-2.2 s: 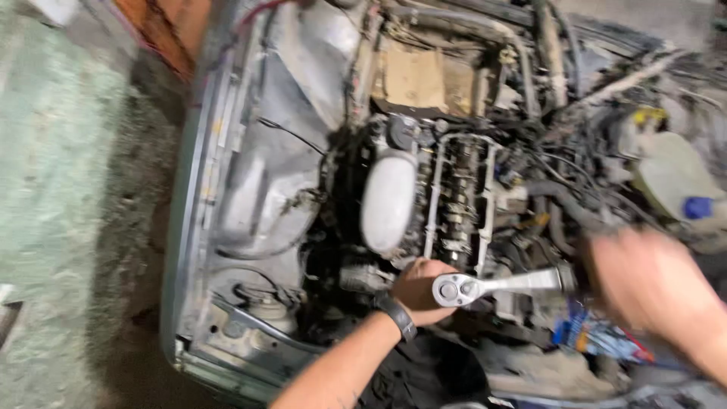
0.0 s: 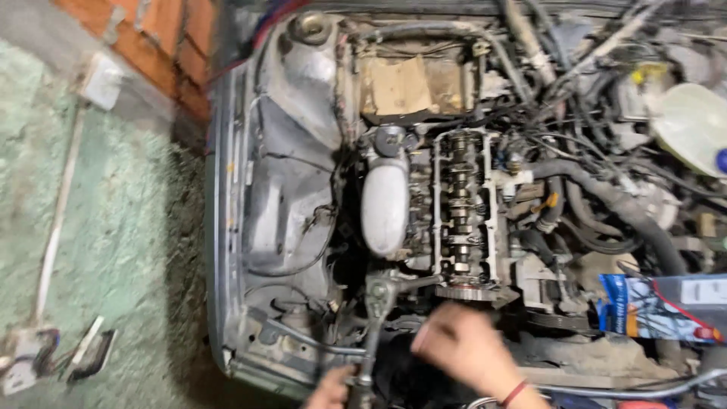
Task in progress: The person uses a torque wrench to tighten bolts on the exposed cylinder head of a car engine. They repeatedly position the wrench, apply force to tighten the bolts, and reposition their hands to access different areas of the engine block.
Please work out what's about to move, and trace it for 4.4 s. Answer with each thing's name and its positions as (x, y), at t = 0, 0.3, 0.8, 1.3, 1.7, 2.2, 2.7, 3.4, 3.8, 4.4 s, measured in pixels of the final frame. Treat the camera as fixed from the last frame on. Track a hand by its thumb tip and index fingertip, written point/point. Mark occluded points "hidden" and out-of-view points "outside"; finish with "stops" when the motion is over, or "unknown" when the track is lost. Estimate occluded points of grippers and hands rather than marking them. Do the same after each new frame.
silver torque wrench with socket extension: (368, 358) (388, 335) (441, 174) (385, 346) (376, 213) (359, 343) (446, 180) (386, 188) (382, 316) (378, 329)
left hand: (354, 366)/(367, 379) (402, 371)/(387, 345) (433, 147)/(444, 125) (367, 385)/(346, 365) (363, 180)/(369, 176) (348, 384)/(345, 345) (451, 146)/(472, 139) (370, 187)/(368, 184) (383, 355)/(375, 342) (380, 366)/(368, 354)
right hand: (422, 341)/(427, 338) (412, 251)/(402, 258) (424, 260)/(423, 255) (410, 258)/(405, 260) (414, 272)/(419, 249) (407, 265)/(411, 251) (413, 263)/(416, 271) (413, 267)/(425, 249) (420, 255)/(417, 245) (408, 253)/(403, 252)

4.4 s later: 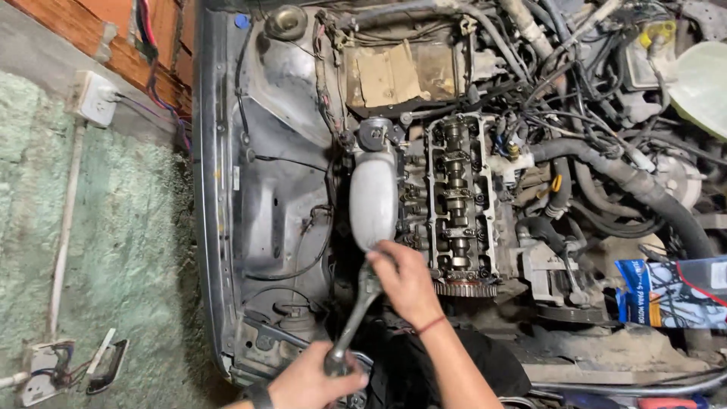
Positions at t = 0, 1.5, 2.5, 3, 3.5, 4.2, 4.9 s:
silver torque wrench with socket extension: (346, 335) (336, 327) (446, 193) (471, 329) (415, 358) (418, 296) (407, 292)
left hand: (349, 373)/(340, 360) (344, 367)/(328, 356) (435, 257)/(412, 242) (412, 282)/(416, 282) (406, 272)/(422, 268) (391, 282)/(395, 256) (387, 288)/(388, 257)
right hand: (373, 255)/(371, 253) (379, 376)/(395, 328) (467, 165)/(476, 165) (509, 378)/(498, 346) (421, 396)/(423, 372) (446, 281)/(449, 259) (445, 276)/(427, 244)

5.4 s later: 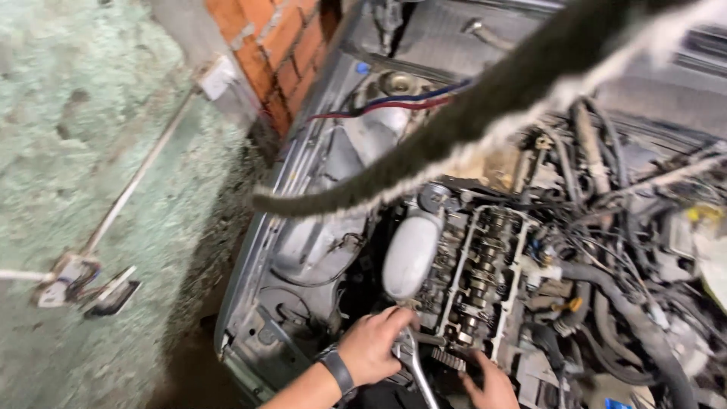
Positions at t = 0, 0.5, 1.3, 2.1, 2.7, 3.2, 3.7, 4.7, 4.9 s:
silver torque wrench with socket extension: (424, 387) outside (556, 283) (615, 240) (630, 199) (608, 211) (610, 197) (598, 212) (594, 241)
left hand: (390, 355)/(410, 326) (399, 381)/(411, 365) (488, 285)/(465, 273) (541, 250)/(519, 244) (555, 214)/(538, 204) (546, 224)/(529, 215) (536, 217)/(534, 209) (517, 214)/(522, 207) (512, 215)/(514, 208)
right hand: (464, 378)/(476, 351) (439, 365)/(442, 367) (481, 315)/(477, 307) (521, 292)/(529, 292) (570, 277)/(575, 250) (647, 309)/(646, 277) (644, 218)/(656, 175) (635, 222)/(673, 243) (635, 270)/(669, 269)

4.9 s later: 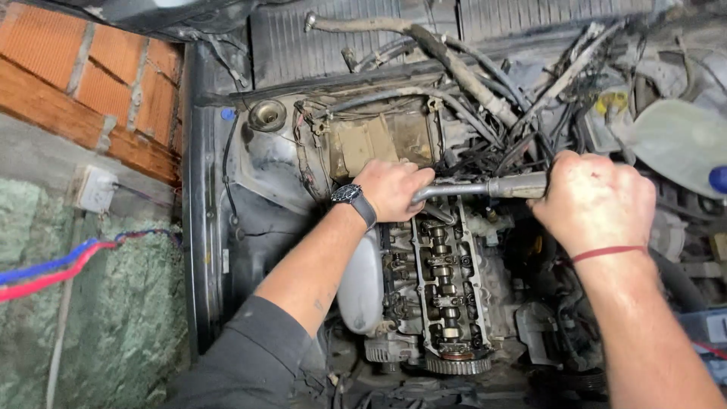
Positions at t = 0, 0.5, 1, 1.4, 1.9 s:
silver torque wrench with socket extension: (500, 187) (460, 153) (507, 147) (528, 68) (494, 36)
left hand: (416, 192)/(414, 186) (410, 192)/(398, 180) (442, 180)/(424, 164) (467, 109)/(448, 100) (465, 90)/(444, 99)
right hand: (547, 201)/(577, 186) (454, 233)/(460, 208) (440, 209)/(440, 203) (439, 165)/(445, 166) (445, 167)/(449, 169)

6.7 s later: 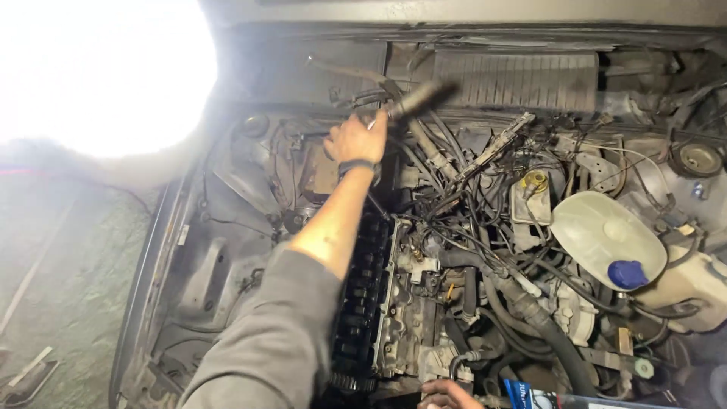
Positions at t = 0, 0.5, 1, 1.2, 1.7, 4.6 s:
silver torque wrench with socket extension: (395, 111) (316, 185) (318, 129) (348, 116) (416, 152) (364, 109)
left hand: (384, 112)/(364, 127) (321, 208)/(314, 201) (371, 169)/(332, 134) (354, 150)/(353, 145) (412, 141)/(406, 153) (366, 140)/(347, 129)
right hand: (431, 408)/(425, 390) (447, 315)/(440, 296) (471, 394)/(467, 384) (463, 377)/(459, 368) (480, 261)/(479, 247) unknown

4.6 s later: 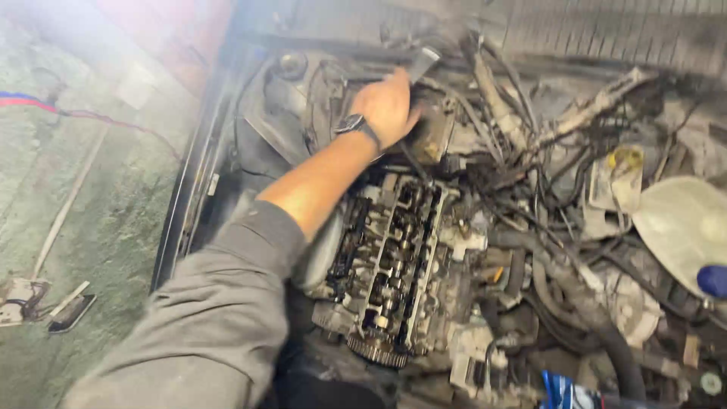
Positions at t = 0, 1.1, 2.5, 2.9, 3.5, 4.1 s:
silver torque wrench with socket extension: (421, 65) (427, 163) (431, 71) (439, 166) (458, 160) (366, 205)
left hand: (419, 106)/(397, 89) (407, 131)/(414, 116) (405, 110)/(402, 87) (422, 123)/(426, 111) (469, 175)/(463, 167) (372, 250)/(377, 181)

